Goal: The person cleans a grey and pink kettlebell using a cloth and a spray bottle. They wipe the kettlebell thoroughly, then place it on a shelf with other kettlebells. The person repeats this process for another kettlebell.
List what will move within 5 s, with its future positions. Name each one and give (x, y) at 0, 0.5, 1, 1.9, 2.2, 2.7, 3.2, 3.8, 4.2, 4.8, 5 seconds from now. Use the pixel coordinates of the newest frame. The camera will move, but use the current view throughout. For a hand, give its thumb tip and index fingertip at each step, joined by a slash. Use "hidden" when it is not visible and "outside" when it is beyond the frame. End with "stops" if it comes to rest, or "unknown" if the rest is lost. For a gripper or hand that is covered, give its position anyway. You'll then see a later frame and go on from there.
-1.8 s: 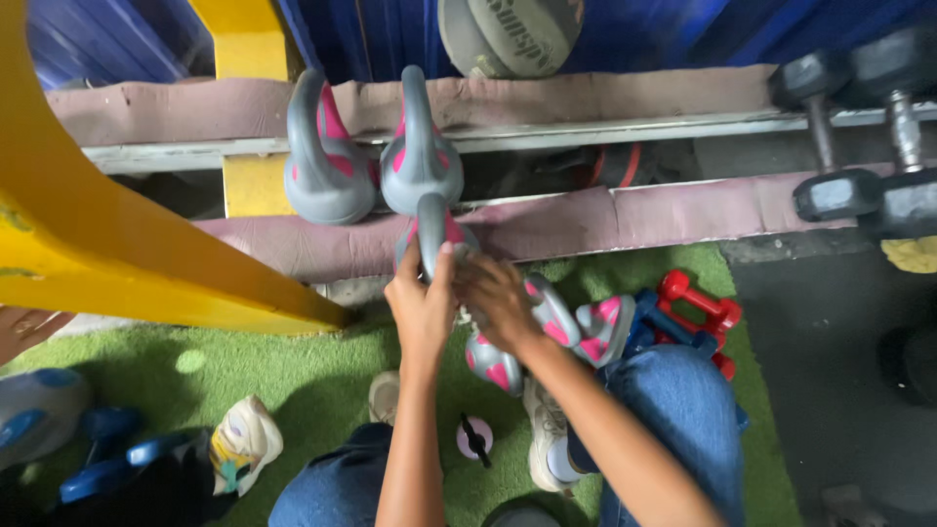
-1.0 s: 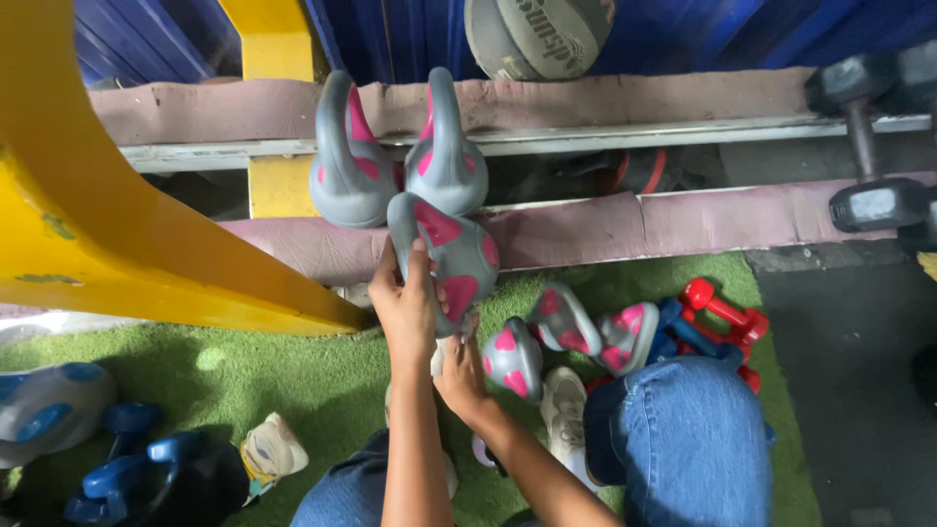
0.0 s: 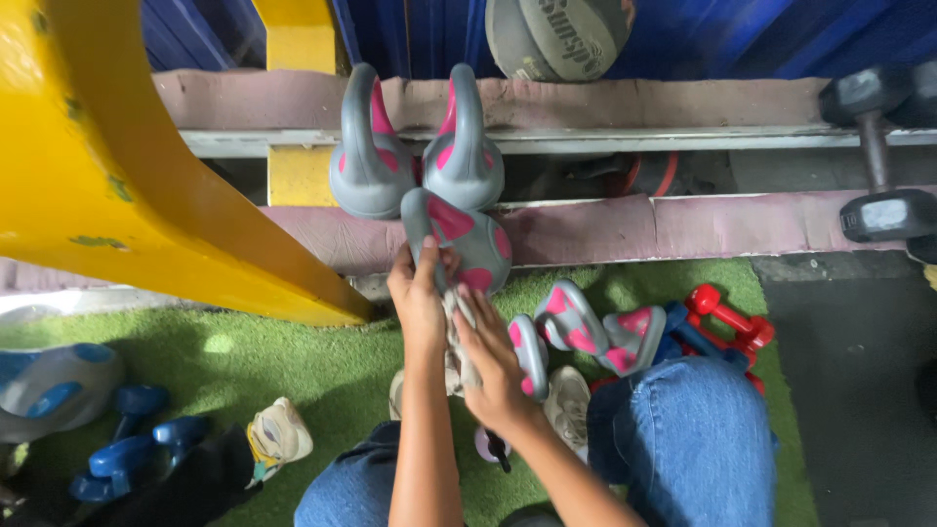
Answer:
grey and pink kettlebell: (460, 246) (455, 253) (457, 248) (480, 244) (483, 268) (505, 250) (491, 265) (495, 266) (502, 260) (488, 262) (493, 251)
beige cloth: (460, 340) (498, 324) (486, 222) (527, 293) (527, 294) (561, 252) (520, 260) (559, 244) (495, 335) (525, 244) (501, 278)
left hand: (431, 247)/(435, 262) (428, 242)/(431, 244) (464, 244)/(445, 241) (503, 243)/(479, 235) (512, 253)/(492, 258) (518, 311)/(495, 312) (497, 340)/(479, 329) (506, 337)/(486, 314) (493, 332)/(484, 316) (505, 332)/(484, 306) (505, 326)/(483, 301)
right hand: (466, 348)/(457, 315) (507, 325)/(541, 309) (518, 272)/(482, 243) (537, 280)/(515, 237) (541, 313)/(522, 261) (559, 277)/(570, 228) (546, 298)/(513, 278) (534, 250)/(506, 226) (516, 363)/(478, 356) (538, 267)/(517, 260) (509, 310)/(484, 275)

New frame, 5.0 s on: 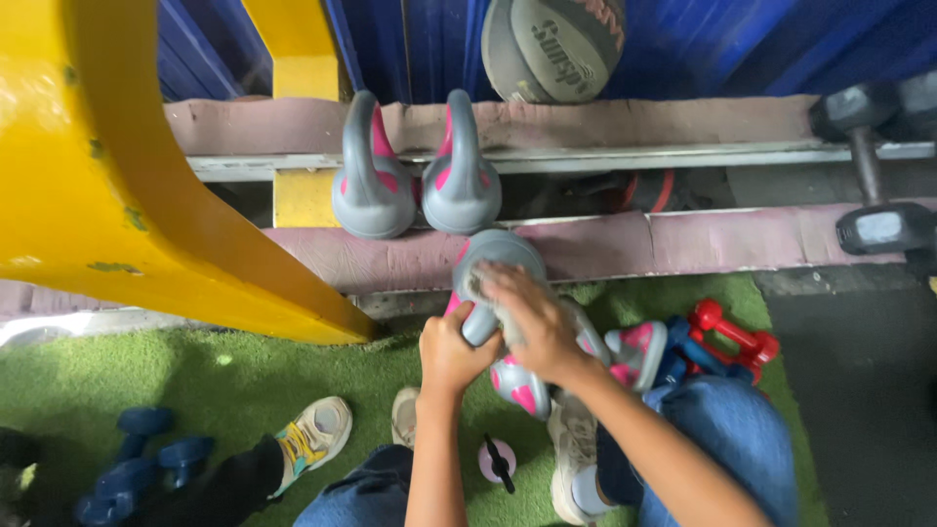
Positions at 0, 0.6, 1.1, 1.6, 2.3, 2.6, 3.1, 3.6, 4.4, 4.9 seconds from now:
beige cloth: (495, 296) (547, 301) (567, 294) (587, 292) (525, 248) (526, 265) (530, 254) (526, 247) (514, 237) (544, 236)
left hand: (502, 343)/(480, 318) (497, 328)/(481, 317) (489, 321)/(466, 298) (487, 321)/(466, 300) (491, 317)/(470, 300) (489, 320)/(471, 303) (497, 323)/(480, 321) (498, 321)/(478, 319) (498, 321)/(478, 312) (491, 313)/(478, 312)
right hand: (504, 327)/(478, 293) (572, 291)/(582, 278) (604, 286)/(603, 270) (602, 305)/(620, 287) (525, 235)/(526, 225) (525, 290)/(527, 277) (543, 254)/(537, 225) (509, 236)/(517, 225) (495, 247)/(504, 232) (538, 213)/(562, 228)

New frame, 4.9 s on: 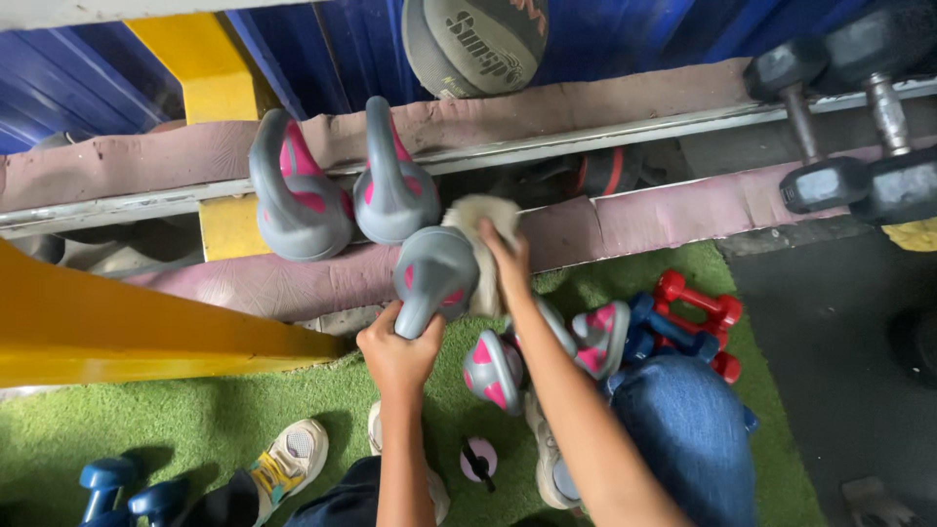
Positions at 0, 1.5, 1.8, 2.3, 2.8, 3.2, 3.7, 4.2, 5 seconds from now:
grey and pink kettlebell: (435, 275) (449, 264) (449, 279) (437, 292) (437, 285) (447, 275) (461, 270) (457, 273) (427, 283)
beige cloth: (485, 237) (495, 352) (522, 312) (478, 262) (424, 273) (516, 253) (473, 335) (463, 304) (443, 242)
left hand: (434, 326)/(420, 328) (500, 297)/(475, 294) (492, 293)/(463, 266) (378, 305)/(383, 274) (398, 306)/(404, 280) (457, 306)/(410, 267) (462, 297)/(435, 286) (465, 299)/(434, 285) (443, 296)/(421, 285)
right hand: (471, 217)/(506, 225) (484, 347)/(492, 350) (479, 347)/(517, 315) (480, 288)/(484, 250) (376, 342)/(390, 281) (505, 263)/(531, 249) (454, 355)/(460, 321) (447, 305)/(451, 304) (426, 293)/(437, 265)

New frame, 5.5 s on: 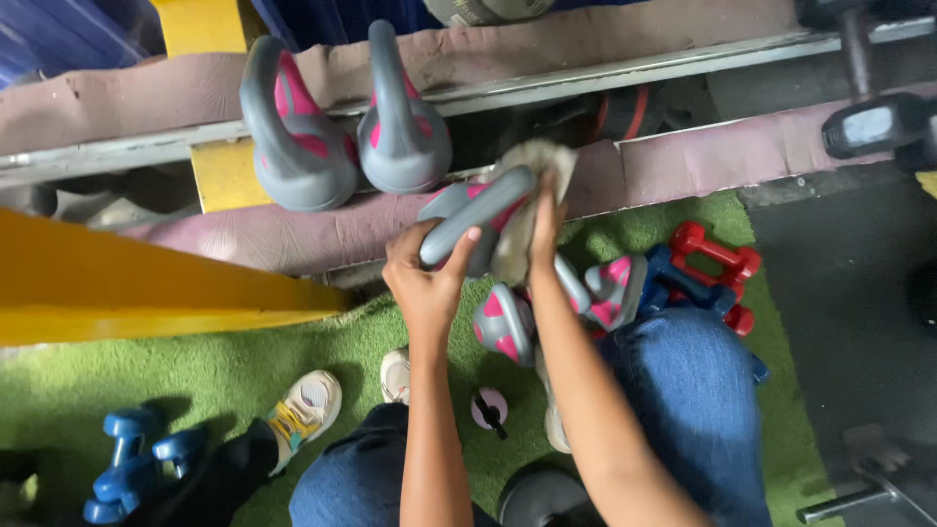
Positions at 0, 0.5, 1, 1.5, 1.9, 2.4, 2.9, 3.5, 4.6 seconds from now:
grey and pink kettlebell: (471, 222) (472, 217) (477, 211) (476, 192) (483, 187) (483, 199) (485, 198) (499, 169) (498, 115)
beige cloth: (530, 198) (509, 219) (497, 296) (509, 229) (508, 250) (504, 397) (527, 404) stops
left hand: (478, 244)/(450, 233) (483, 240)/(452, 232) (487, 242)/(450, 233) (466, 245)/(449, 200) (473, 234)/(462, 205) (474, 235)/(462, 203) (489, 233)/(471, 209) (443, 193)/(433, 196) (498, 186)/(469, 165)
right hand: (546, 164)/(562, 199) (464, 247)/(487, 216) (509, 292)/(505, 295) (464, 173)/(499, 168) (491, 245)/(495, 228) (505, 416)/(499, 378) (541, 290)/(536, 311) (480, 171)/(515, 149) (487, 114)/(498, 104)

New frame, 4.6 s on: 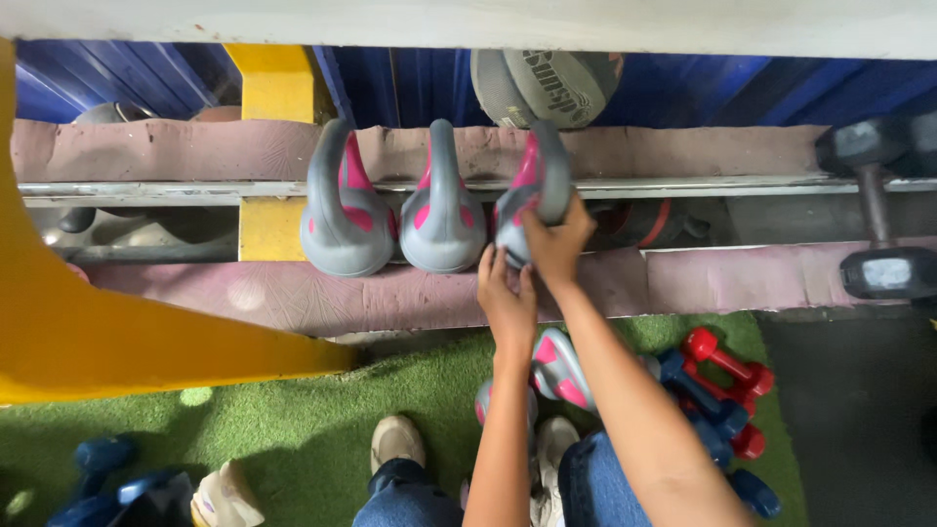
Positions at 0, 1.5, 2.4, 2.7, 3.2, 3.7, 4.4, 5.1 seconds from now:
grey and pink kettlebell: (486, 403) (486, 403) (486, 403) (486, 403) (507, 426) (484, 408) (465, 319) (465, 312)
left hand: (527, 278)/(502, 254) (415, 302)/(370, 292) outside outside (452, 509)/(428, 498) (476, 474)/(449, 462) (470, 464)/(448, 455) (480, 345)/(473, 326)
right hand: (528, 214)/(540, 207) (604, 210)/(618, 185) (489, 507)/(494, 497) (497, 465)/(536, 445) (508, 432)/(522, 444) (504, 425)/(507, 470) (468, 344)/(474, 351) (525, 327)/(491, 308)

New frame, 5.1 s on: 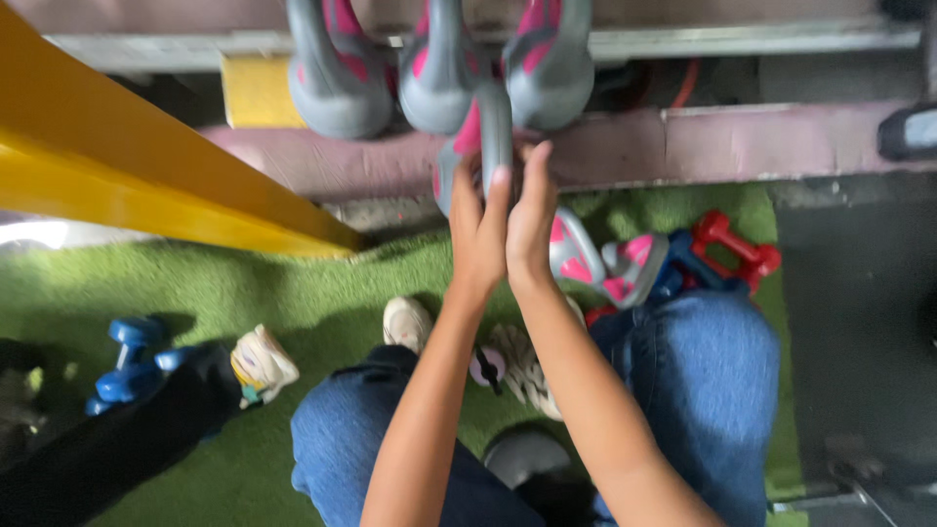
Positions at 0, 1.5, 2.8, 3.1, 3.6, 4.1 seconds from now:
pink spray bottle with black trigger: (488, 367) (518, 348) (525, 307) (526, 334) (524, 355) (489, 362)
left hand: (492, 167)/(484, 158) (481, 163)/(460, 141) (460, 163)/(440, 140) stops
right hand: (540, 152)/(503, 142) (574, 324)/(514, 295) (551, 248)/(512, 249) (529, 287)/(493, 280) (525, 311)/(511, 314) (488, 357)/(475, 339)

